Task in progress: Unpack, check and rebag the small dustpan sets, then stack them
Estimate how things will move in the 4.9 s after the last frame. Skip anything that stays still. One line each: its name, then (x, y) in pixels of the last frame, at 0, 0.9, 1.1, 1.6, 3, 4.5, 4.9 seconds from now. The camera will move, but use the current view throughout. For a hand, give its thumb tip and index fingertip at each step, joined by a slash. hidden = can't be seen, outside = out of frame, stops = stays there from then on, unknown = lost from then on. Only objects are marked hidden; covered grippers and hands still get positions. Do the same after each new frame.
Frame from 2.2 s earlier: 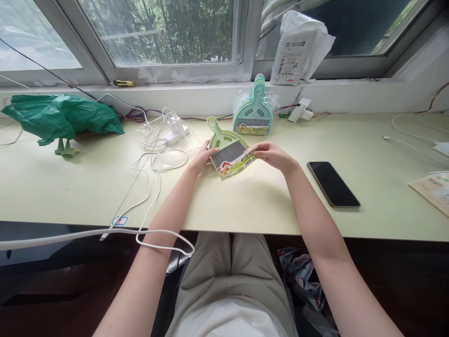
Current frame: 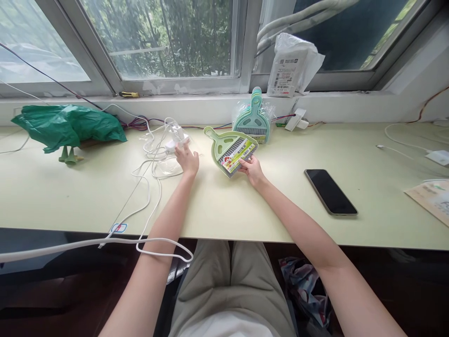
green dustpan and brush set: (232, 151) (232, 158) (231, 160) (229, 161) (238, 146) (242, 139) (238, 141)
colorful paper label: (237, 154) (238, 160) (237, 162) (234, 163) (241, 152) stops
clear plastic bag: (174, 146) (199, 159) (199, 150) (201, 144) (227, 138) (240, 139) (238, 143)
left hand: (195, 152)/(189, 141) (195, 159)/(203, 155) (194, 156)/(201, 145) (209, 158)/(217, 147) (232, 154)/(234, 152) (235, 154)/(234, 150) (232, 155)/(230, 149)
right hand: (239, 159)/(241, 155) (241, 161)/(242, 156) (241, 163)/(241, 158) (236, 164)/(237, 158) (242, 155)/(247, 152) (245, 152)/(252, 146) (242, 154)/(248, 147)

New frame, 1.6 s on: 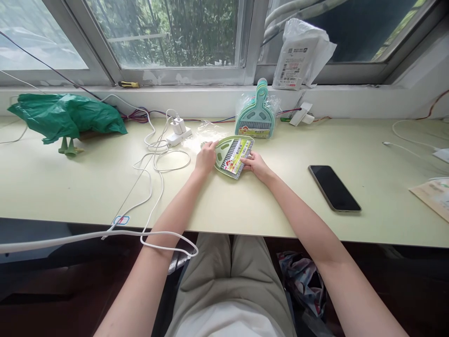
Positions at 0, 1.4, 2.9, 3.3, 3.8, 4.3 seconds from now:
green dustpan and brush set: (232, 155) (241, 139) (246, 133) (242, 135) stops
colorful paper label: (236, 157) (245, 146) stops
clear plastic bag: (203, 137) (231, 131) (245, 132) (243, 136) stops
left hand: (212, 152)/(219, 141) (236, 148)/(237, 146) (238, 148)/(237, 144) (236, 149)/(233, 143) (236, 154)/(235, 145) (235, 155)/(231, 144)
right hand: (239, 159)/(240, 153) (246, 149)/(251, 147) (248, 147)/(256, 140) (246, 148)/(252, 141) (248, 147)/(255, 140) (249, 147)/(252, 145)

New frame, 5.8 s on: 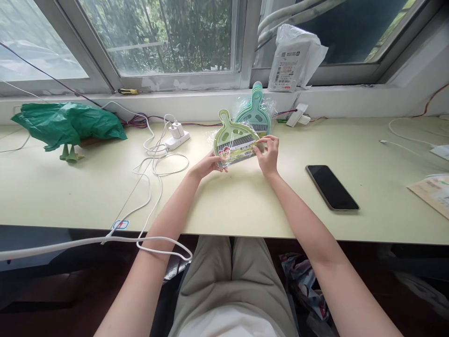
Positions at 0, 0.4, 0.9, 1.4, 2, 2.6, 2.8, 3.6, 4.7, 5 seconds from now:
green dustpan and brush set: (235, 142) (237, 144) (234, 138) (234, 141) (240, 139) (238, 140) (239, 140) (239, 139) (200, 120) (204, 114)
colorful paper label: (237, 151) (238, 154) (234, 150) (234, 154) (238, 150) (237, 151) (238, 152) (237, 150) (200, 128) (203, 121)
clear plastic bag: (235, 143) (237, 146) (234, 140) (234, 143) (239, 141) (237, 142) (238, 142) (238, 141) (200, 121) (204, 115)
left hand: (226, 161)/(228, 152) (224, 147)/(231, 153) (220, 149)/(219, 150) (223, 153)/(224, 150) (222, 151)/(215, 145) (221, 147)/(218, 144) (224, 158)/(220, 151) (220, 152)/(218, 154) (196, 153)/(197, 145) (201, 153)/(207, 149)
right hand: (254, 146)/(256, 143) (253, 149)/(258, 139) (249, 149)/(251, 138) (243, 157)/(249, 143) (248, 154)/(254, 143) (247, 155)/(253, 144) (248, 155)/(253, 144) (246, 156)/(251, 144) (216, 129)/(215, 122) (219, 123)/(219, 117)

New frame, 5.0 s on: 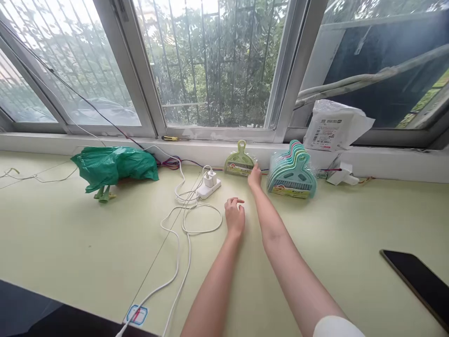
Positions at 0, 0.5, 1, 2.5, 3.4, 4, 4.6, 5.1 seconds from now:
green dustpan and brush set: (240, 162) (240, 158) (242, 158) (250, 160) stops
colorful paper label: (239, 168) (240, 166) (240, 166) (248, 168) stops
clear plastic bag: (240, 163) (240, 160) (241, 160) (250, 162) stops
light blue dustpan: (293, 177) (293, 177) (293, 177) (286, 183) (277, 211) (288, 219) (291, 217) (280, 230)
light blue hand brush: (293, 179) (293, 179) (293, 179) (286, 184) (277, 211) (288, 219) (291, 217) (281, 230)
colorful paper label: (290, 192) (290, 192) (290, 192) (286, 196) (286, 225) (303, 229) (310, 231) (304, 242)
clear plastic bag: (293, 176) (293, 176) (293, 176) (287, 183) (281, 216) (291, 217) (272, 203) (256, 218)
left hand: (238, 207)/(245, 203) (244, 209)/(252, 209) (243, 207)/(250, 206) (252, 205)/(250, 196) (266, 215)/(262, 207) (273, 231)/(274, 225) (254, 205)/(252, 199) (256, 206)/(253, 210)
right hand: (254, 171)/(253, 165) (256, 168)/(255, 163) (245, 171)/(256, 162) (303, 201)/(302, 200) (284, 240)/(279, 243) (302, 223)/(299, 218) (305, 225)/(305, 220) (296, 233)/(296, 226)

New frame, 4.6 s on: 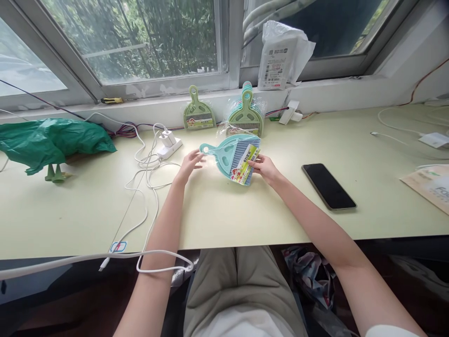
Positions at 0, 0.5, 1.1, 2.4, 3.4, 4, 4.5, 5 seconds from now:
light blue dustpan: (235, 158) (227, 170) (238, 157) (237, 174) (224, 177) (218, 174) (222, 168) (252, 172)
light blue hand brush: (235, 158) (228, 170) (238, 157) (236, 173) hidden (267, 171) (266, 171) (252, 172)
colorful paper label: (245, 164) (239, 173) (246, 164) (304, 154) stops
clear plastic bag: (219, 150) (207, 166) (164, 148) (163, 162) stops
left hand: (203, 154)/(205, 151) (205, 155)/(206, 160) (167, 155)/(140, 147) (227, 166)/(227, 169) (212, 163)/(211, 170) (202, 158)/(201, 161) (205, 164)/(201, 172) (239, 179)/(236, 180)
right hand: (245, 161)/(248, 158) (239, 169)/(241, 165) (247, 161)/(251, 158) (264, 154)/(258, 152) unknown

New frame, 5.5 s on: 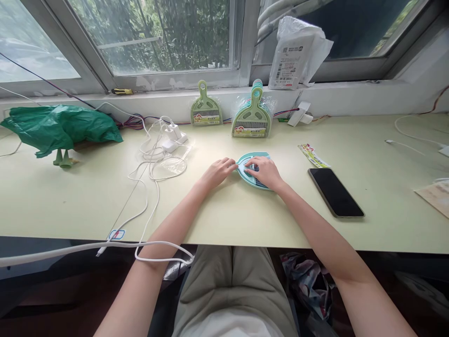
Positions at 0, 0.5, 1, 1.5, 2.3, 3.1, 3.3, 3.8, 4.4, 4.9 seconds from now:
light blue dustpan: (254, 170) (253, 169) (254, 169) (256, 173) (256, 175) (244, 171) (246, 163) (233, 157) (220, 152) (221, 152)
light blue hand brush: (254, 170) (253, 169) (254, 169) (256, 174) (257, 176) (244, 171) (246, 164) (233, 158) (221, 153) (222, 153)
colorful paper label: (311, 156) (311, 156) (311, 156) (311, 156) (311, 156) (311, 156) (311, 156) (311, 155) (260, 165) (254, 166)
left hand: (229, 170)/(237, 168) (228, 171)/(237, 170) (228, 173)/(235, 171) (234, 173)/(240, 171) (232, 173)/(238, 173) (224, 151)/(224, 141) (235, 156)/(238, 155) (226, 157)/(225, 155) (214, 153)/(212, 152) (215, 153)/(212, 151)
right hand: (246, 169)/(246, 169) (246, 169)/(245, 168) (247, 169)/(245, 167) (245, 171)/(245, 171) (246, 172)/(247, 171) (253, 159)/(251, 160) (256, 154)/(256, 155) (288, 157)/(298, 148) (266, 162)/(271, 157) (266, 175)/(262, 162)

